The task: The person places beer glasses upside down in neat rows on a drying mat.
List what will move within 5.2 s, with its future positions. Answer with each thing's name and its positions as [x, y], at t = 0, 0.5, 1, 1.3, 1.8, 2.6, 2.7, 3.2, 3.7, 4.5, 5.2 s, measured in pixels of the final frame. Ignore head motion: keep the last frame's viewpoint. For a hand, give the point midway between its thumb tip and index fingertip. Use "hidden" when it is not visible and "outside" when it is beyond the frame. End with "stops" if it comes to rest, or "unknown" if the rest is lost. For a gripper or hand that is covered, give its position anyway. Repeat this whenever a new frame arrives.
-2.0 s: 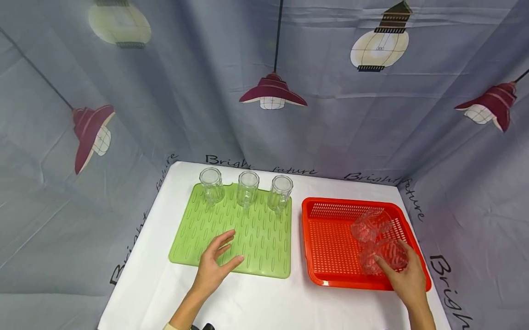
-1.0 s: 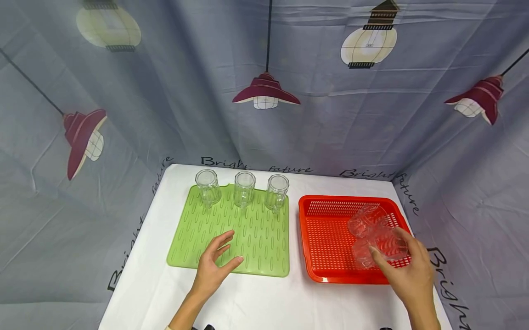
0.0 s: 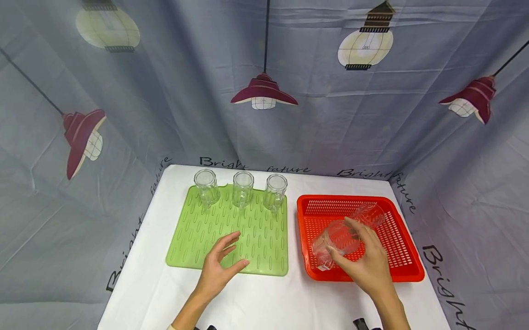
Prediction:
clear glass beer mug: [336, 242] [298, 243] [278, 252] [279, 253] [278, 256] [273, 257] [269, 256] [264, 257] [265, 254] [246, 247] [214, 218]
left hand: [250, 246] [272, 256] [279, 260] [281, 261] [276, 263] [259, 252] [259, 251] [262, 250] [261, 245] [248, 238] [220, 212]
right hand: [344, 234] [304, 237] [284, 246] [284, 247] [292, 248] [296, 261] [293, 263] [283, 268] [283, 266] [289, 256] [306, 247]

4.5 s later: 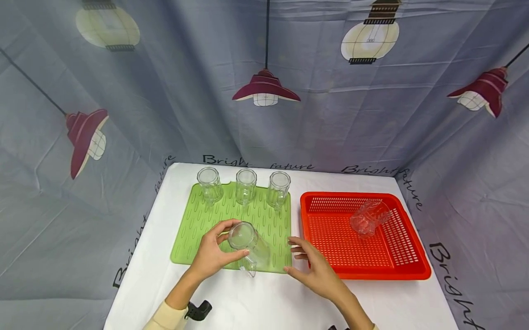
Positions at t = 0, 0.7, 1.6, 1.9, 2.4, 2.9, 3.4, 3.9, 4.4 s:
clear glass beer mug: [249, 245] [217, 217] [218, 213] stops
left hand: [251, 236] [223, 210] [223, 204] [224, 204] [229, 212] [251, 237] stops
right hand: [292, 254] [310, 245] [311, 244] [311, 244] [312, 244] [312, 245] [313, 245] [326, 237] [369, 213]

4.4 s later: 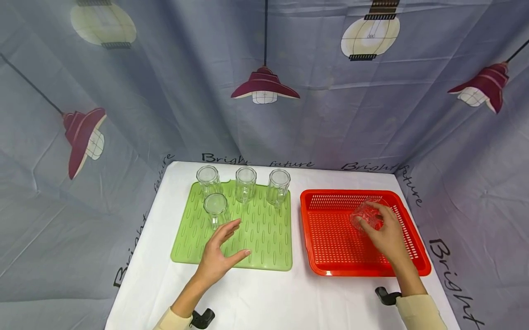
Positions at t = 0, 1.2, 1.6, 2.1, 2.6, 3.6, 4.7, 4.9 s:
clear glass beer mug: [369, 214] [369, 214] [368, 219] [354, 225] [324, 232] [282, 254] stops
left hand: [251, 236] [250, 238] [252, 238] [255, 238] [259, 239] [284, 256] [271, 253] [270, 249]
right hand: [369, 211] [379, 203] [376, 209] [360, 215] [330, 228] [289, 249] [306, 254] [305, 256]

